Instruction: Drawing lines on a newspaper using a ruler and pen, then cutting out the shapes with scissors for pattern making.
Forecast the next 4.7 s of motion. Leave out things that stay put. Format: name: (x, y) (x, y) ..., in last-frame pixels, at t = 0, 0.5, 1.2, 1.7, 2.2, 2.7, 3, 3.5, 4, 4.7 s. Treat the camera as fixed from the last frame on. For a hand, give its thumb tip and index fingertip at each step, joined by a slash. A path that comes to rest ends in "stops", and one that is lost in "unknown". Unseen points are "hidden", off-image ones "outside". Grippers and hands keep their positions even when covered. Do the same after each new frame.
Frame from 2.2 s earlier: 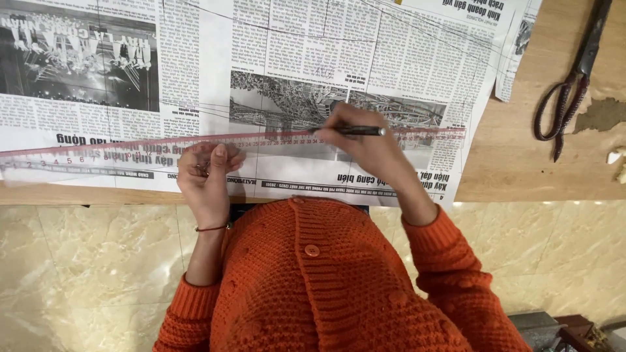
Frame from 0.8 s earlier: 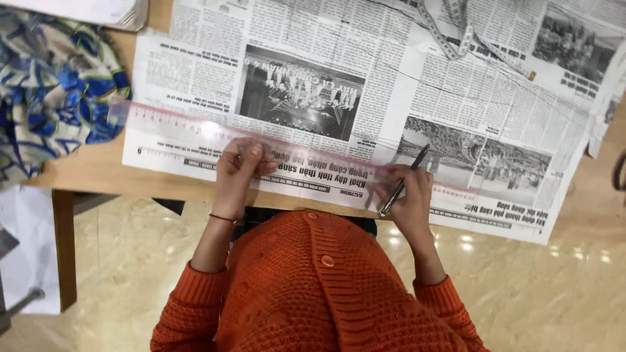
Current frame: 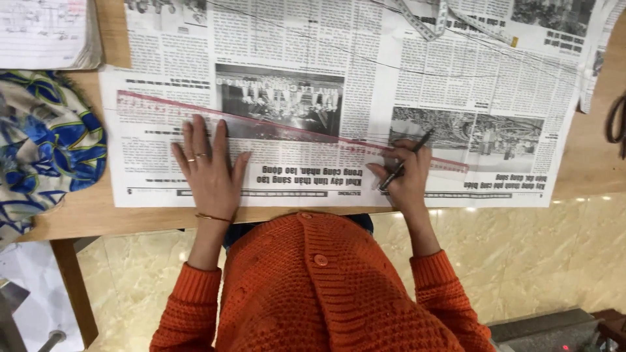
clear ruler with red markings: (295, 140) (286, 140) (275, 131) (282, 125) (312, 123) (344, 111) (383, 111) (390, 110) (405, 108) outside
black pen: (406, 159) (404, 162) (405, 160) (410, 157) (414, 153) (423, 141) (467, 129) (476, 121) (474, 129) outside
left hand: (252, 150)/(223, 120) (244, 149)/(216, 120) (237, 140)/(208, 106) (242, 141)/(210, 104) (236, 141)/(201, 101) (354, 167)/(333, 127) (372, 164)/(350, 134) (371, 168)/(348, 135) (373, 168)/(351, 133) (367, 166)/(345, 134)
right hand: (368, 163)/(389, 154) (365, 167)/(389, 158) (368, 163)/(391, 155) (373, 161)/(398, 151) (380, 155)/(403, 143) (395, 147)/(409, 143) (432, 136)/(456, 131) (446, 124)/(463, 122) (446, 139)/(463, 132) outside

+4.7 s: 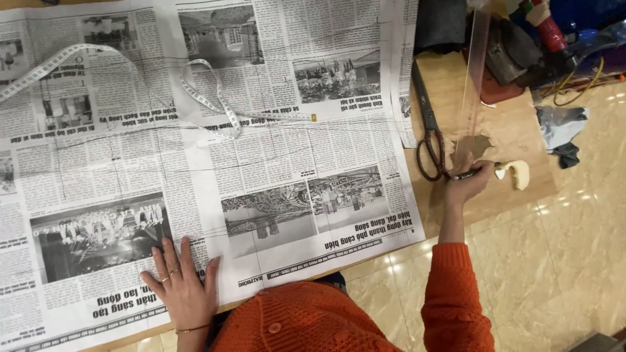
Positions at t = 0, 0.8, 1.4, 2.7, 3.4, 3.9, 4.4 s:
clear ruler with red markings: (474, 83) (436, 171) stops
black pen: (471, 173) (223, 117) hidden outside (378, 151) (438, 270) (200, 316)
newspaper sheet with drawn pattern lines: (196, 142) (196, 142) (196, 142) (196, 142) (237, 173) (273, 200) (48, 199)
white measuring tape: (194, 86) (175, 104) hidden outside hidden hidden (412, 107)
left hand: (218, 259)/(184, 238) (175, 332)/(156, 321) (175, 326)/(161, 317) (173, 322)/(186, 303) (308, 331)/(281, 341) (114, 240)/(97, 198) (153, 263)/(140, 194)
right hand: (472, 163)/(475, 173) (222, 132)/(206, 127) unknown

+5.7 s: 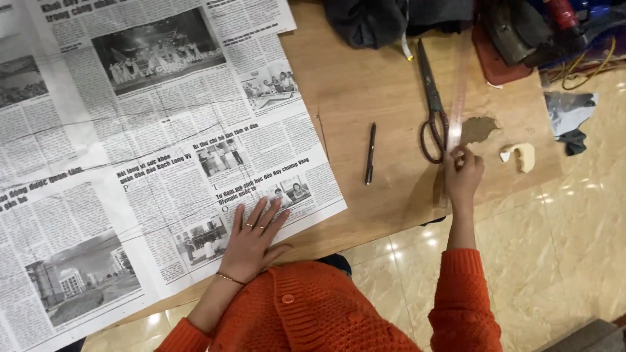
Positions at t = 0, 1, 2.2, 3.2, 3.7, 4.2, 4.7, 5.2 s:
clear ruler with red markings: (454, 122) (452, 90) (301, 184) (296, 170) (293, 166) (298, 170) stops
black pen: (371, 154) (371, 154) (373, 146) (304, 95) (314, 128) (330, 133) (333, 134) (336, 140)
left hand: (292, 249)/(290, 212) (276, 226)/(274, 203) (303, 166)/(280, 122) stops
right hand: (445, 156)/(459, 147) (432, 185)/(449, 174) (364, 164)/(379, 149) (301, 95)/(299, 87) (302, 126)/(298, 120) (327, 132)/(320, 125) (326, 132)/(321, 126) (334, 136)/(327, 131)

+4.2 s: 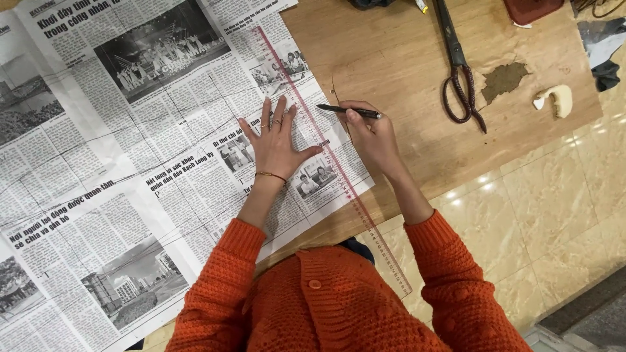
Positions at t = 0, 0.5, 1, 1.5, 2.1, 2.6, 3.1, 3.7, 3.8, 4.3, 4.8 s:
black pen: (349, 110) (352, 111) (357, 117) (355, 120) (354, 120) (356, 119) (357, 121) (387, 183) (380, 178) (276, 24) (393, 205)
right hand: (348, 112)/(340, 105) (348, 113)/(341, 106) (356, 115)/(348, 110) (354, 120)/(344, 115) (354, 119)/(344, 115) (355, 118)/(345, 113) (355, 122)/(345, 118) (381, 184)/(376, 186) (374, 177)/(371, 183) (275, 25)/(272, 34) (381, 215)/(386, 215)

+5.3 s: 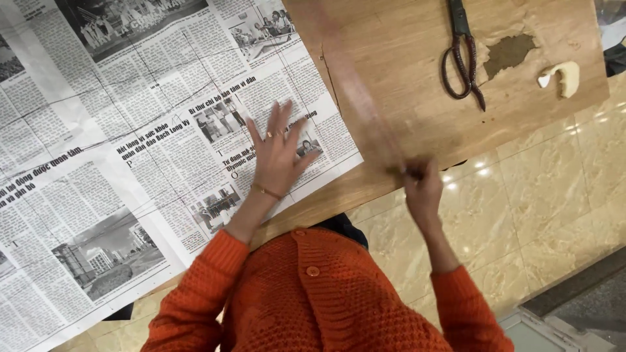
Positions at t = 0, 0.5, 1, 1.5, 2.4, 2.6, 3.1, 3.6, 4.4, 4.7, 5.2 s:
clear ruler with red markings: (364, 103) (379, 76) (414, 95) stops
black pen: (413, 173) (406, 81) (399, 43) stops
newspaper sheet with drawn pattern lines: (122, 142) (122, 142) (122, 142) (122, 142) (122, 142) (122, 142) (122, 142) (122, 142) (142, 131) (138, 125) (123, 109)
large tailor's scissors: (462, 44) (462, 44) (455, 12) (450, 156) (369, 222) (358, 210) (353, 204) (356, 202) (336, 173) (325, 154) (309, 129)
left hand: (323, 151)/(304, 116) (330, 195)/(320, 153) (326, 194)/(314, 157) (325, 195)/(316, 154) (329, 192)/(316, 156) (327, 192)/(316, 156) (324, 188)/(314, 155) (319, 186)/(313, 159) (303, 177)/(295, 178) (300, 176)/(293, 179) (295, 176)/(291, 175)
right hand: (404, 170)/(415, 165) (397, 77)/(403, 62) (452, 48)/(466, 21) (438, 185)/(426, 166) (385, 242)/(365, 224) (363, 232)/(358, 209) (360, 225)/(354, 205) (358, 224)/(356, 208) (337, 187)/(331, 184) (330, 169)/(325, 172) (313, 146)/(310, 150)

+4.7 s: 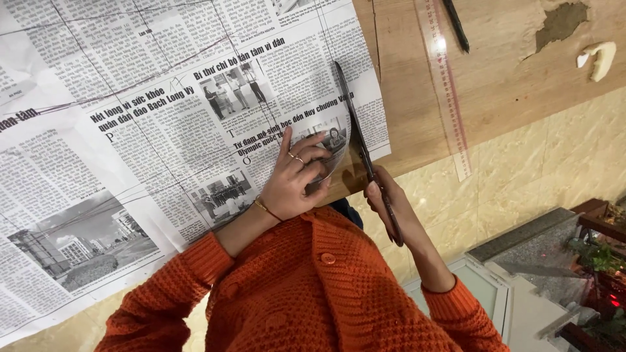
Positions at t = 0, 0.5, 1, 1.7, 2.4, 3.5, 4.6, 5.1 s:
newspaper sheet with drawn pattern lines: (147, 122) (135, 108) (126, 96) (46, 105) (22, 114) (11, 115) (27, 115) (28, 118)
large tailor's scissors: (366, 158) (358, 132) (353, 115) (348, 122) (349, 140) (355, 138) (357, 113) (344, 138)
left hand: (331, 178)/(320, 179) (328, 180)/(320, 177) (326, 179)/(318, 178) (326, 189)/(314, 180) (329, 200)/(328, 174) (329, 197)/(330, 176) (331, 202)/(330, 170) (330, 200)/(330, 171)
right hand: (371, 179)/(356, 174) (360, 153)/(347, 149) (355, 134)/(340, 140) (350, 137)/(334, 152) (349, 152)/(352, 177) (354, 149)/(356, 168) (362, 139)/(347, 141) (346, 160)/(330, 172)

